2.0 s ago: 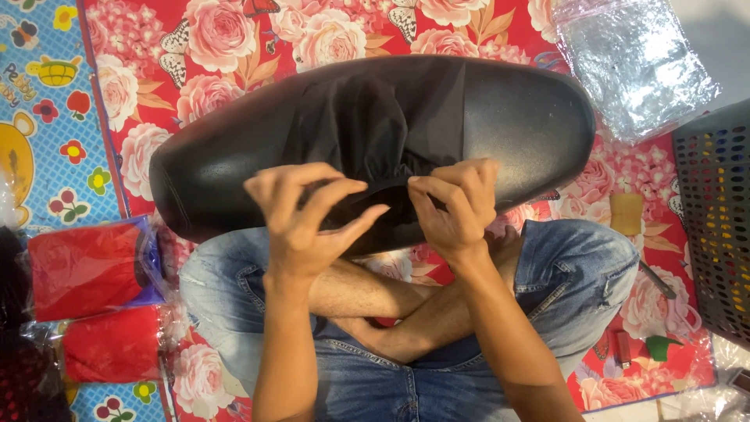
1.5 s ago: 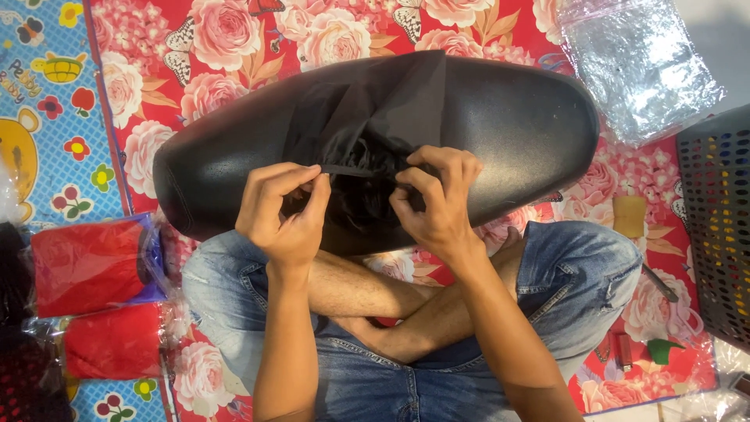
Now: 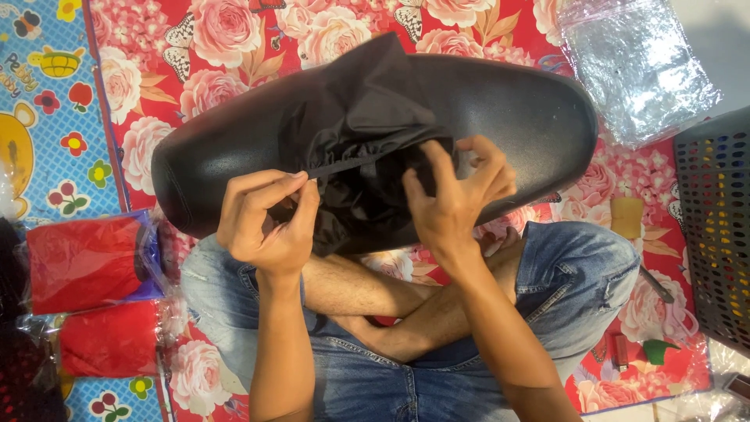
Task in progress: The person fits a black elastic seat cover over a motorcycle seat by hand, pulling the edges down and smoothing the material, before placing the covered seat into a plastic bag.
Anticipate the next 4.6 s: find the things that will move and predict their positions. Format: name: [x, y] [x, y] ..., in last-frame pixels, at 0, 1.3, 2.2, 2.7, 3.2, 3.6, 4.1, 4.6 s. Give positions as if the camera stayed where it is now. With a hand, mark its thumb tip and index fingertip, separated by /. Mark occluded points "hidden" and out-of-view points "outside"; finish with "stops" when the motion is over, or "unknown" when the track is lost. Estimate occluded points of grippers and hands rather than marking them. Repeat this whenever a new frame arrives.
black elastic seat cover: [363, 143] [381, 153] [369, 187] [373, 189] [372, 190] stops
left hand: [297, 167]/[303, 171] [370, 209]/[366, 225] [286, 154]/[287, 155] [295, 158]/[295, 162] [333, 177]/[342, 191] [333, 187]/[341, 204] [326, 173]/[334, 189] [330, 176]/[332, 193]
right hand: [418, 163]/[426, 152] [449, 154]/[449, 176] [448, 153]/[450, 143] [468, 138]/[472, 131] [418, 175]/[435, 141] [402, 178]/[389, 154] [409, 178]/[404, 175] [421, 166]/[421, 160]

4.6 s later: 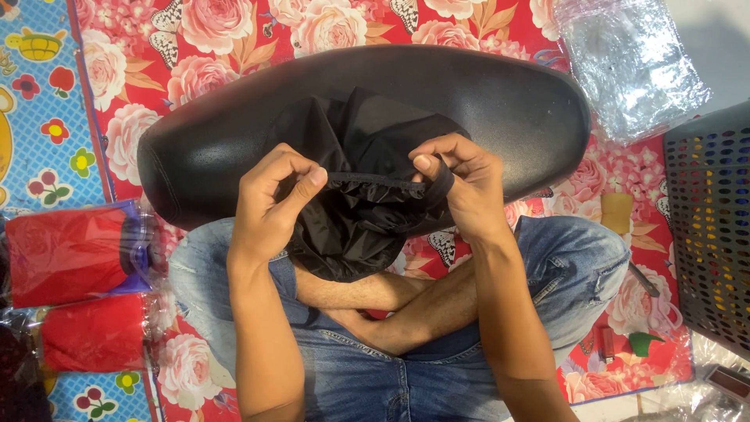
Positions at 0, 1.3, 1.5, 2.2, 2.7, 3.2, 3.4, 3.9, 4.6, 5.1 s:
black elastic seat cover: [361, 182] [368, 170] [385, 153] [384, 150] [379, 168] [376, 168] [376, 168] [375, 167] [367, 162] [375, 151]
left hand: [323, 166]/[325, 183] [332, 159]/[342, 171] [297, 159]/[311, 167] [266, 141]/[272, 151] [336, 171]/[340, 175] [325, 169]/[334, 188] [322, 169]/[331, 186] [318, 158]/[339, 164] [372, 160]/[375, 177] [311, 153]/[329, 166]
right hand: [415, 157]/[416, 151] [440, 146]/[434, 168] [470, 129]/[462, 151] [514, 117]/[510, 136] [446, 159]/[439, 169] [458, 147]/[454, 176] [458, 147]/[456, 176] [441, 149]/[443, 146] [422, 153]/[420, 174] [454, 140]/[451, 151]

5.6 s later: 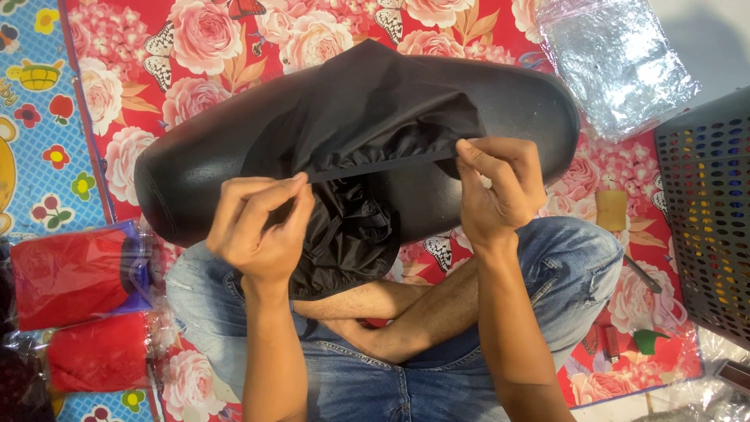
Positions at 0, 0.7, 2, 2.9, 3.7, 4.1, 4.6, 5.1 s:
black elastic seat cover: [357, 162] [340, 182] [337, 175] [346, 192] [335, 199] [338, 200] [339, 196] [337, 192]
left hand: [286, 166]/[300, 179] [315, 178]/[317, 216] [328, 190]/[334, 200] [283, 166]/[287, 168] [309, 182]/[317, 194] [287, 180]/[300, 200] [306, 180]/[319, 184] [389, 224]/[364, 213]
right hand: [462, 131]/[460, 143] [431, 167]/[434, 199] [440, 170]/[435, 180] [482, 135]/[471, 144] [431, 163]/[426, 178] [442, 162]/[435, 185] [429, 165]/[427, 158] [427, 185]/[425, 206]

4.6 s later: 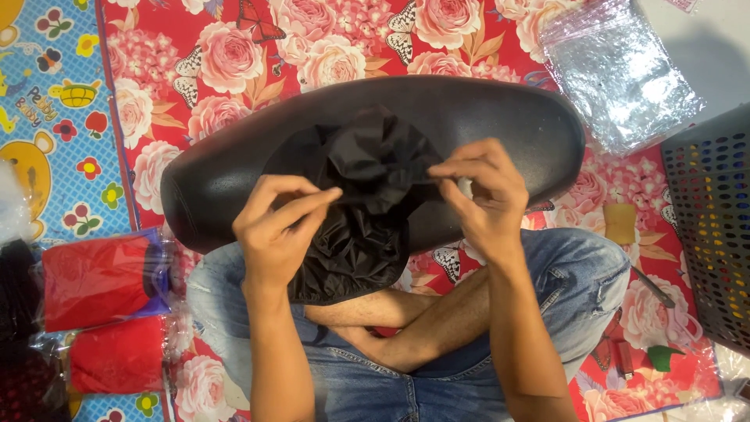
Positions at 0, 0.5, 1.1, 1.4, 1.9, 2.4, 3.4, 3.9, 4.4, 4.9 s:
black elastic seat cover: [352, 202] [350, 198] [367, 200] [370, 210] [377, 207] [374, 218] [377, 202] [366, 197] [367, 194] [376, 193]
left hand: [322, 186]/[334, 189] [398, 226]/[375, 214] [305, 219]/[309, 236] [269, 197]/[272, 213] [302, 187]/[309, 193] [313, 190]/[320, 217] [361, 210]/[328, 167] [335, 185]/[338, 201] [306, 185]/[312, 199] [311, 182]/[321, 184]
right hand: [436, 174]/[434, 166] [434, 192]/[432, 211] [444, 218]/[442, 205] [432, 180]/[439, 198] [444, 165]/[451, 166] [438, 177]/[437, 203] [444, 166]/[450, 189] [416, 173]/[417, 188] [452, 164]/[442, 178] [456, 161]/[444, 165]

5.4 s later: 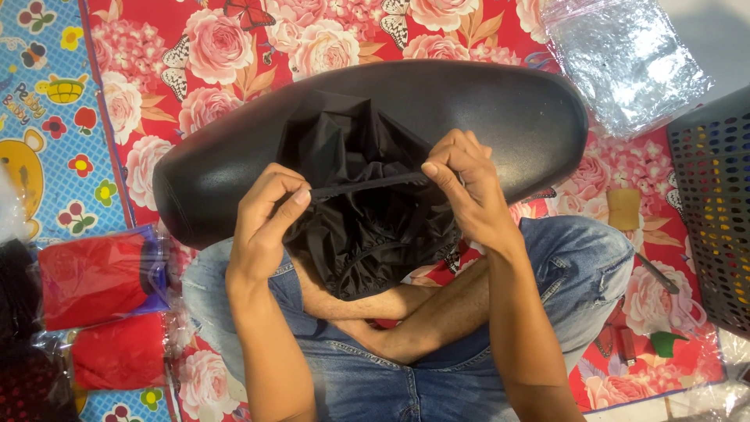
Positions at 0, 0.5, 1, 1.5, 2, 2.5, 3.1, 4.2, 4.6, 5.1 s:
black elastic seat cover: [363, 197] [364, 197] [357, 198] [347, 195] [339, 180] [318, 212] [353, 283] [361, 166] [342, 205] outside
left hand: [302, 184]/[313, 200] [298, 182]/[305, 192] [275, 172]/[292, 169] [241, 171]/[248, 167] [187, 183]/[180, 182] [33, 236]/[4, 241] outside outside/[47, 214] outside outside
right hand: [427, 160]/[420, 185] [438, 159]/[433, 179] [395, 229]/[394, 187] [415, 192]/[403, 185] [485, 140]/[488, 152] [585, 136]/[559, 136] outside/[733, 125] [730, 52]/[714, 40] outside/[746, 48] outside

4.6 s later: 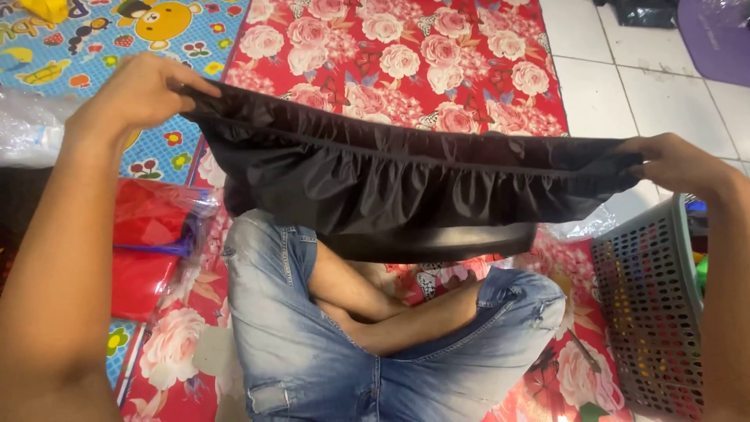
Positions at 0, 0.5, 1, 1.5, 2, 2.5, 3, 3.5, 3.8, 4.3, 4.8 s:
black elastic seat cover: [393, 166] [458, 36] [396, 176] [409, 132] [396, 148] [407, 160] [394, 159] [398, 161] [394, 160] [381, 157] [379, 156]
left hand: [187, 103]/[217, 90] [206, 35]/[197, 11] [206, 140]/[242, 124] [201, 67]/[222, 65] [245, 182]/[248, 179] [248, 191]/[240, 184] [251, 196]/[245, 190] [245, 197]/[242, 191] [251, 194]/[247, 191] [249, 191]/[248, 189] [257, 195]/[247, 187]
right hand: [637, 170]/[608, 160] [647, 111]/[653, 96] [588, 202]/[562, 190] [607, 131]/[611, 120] [524, 225]/[523, 217] [518, 230]/[523, 219] [500, 224]/[503, 210] [378, 200]/[381, 192] [393, 200]/[394, 195] [383, 192]/[388, 189] [397, 199]/[395, 195]

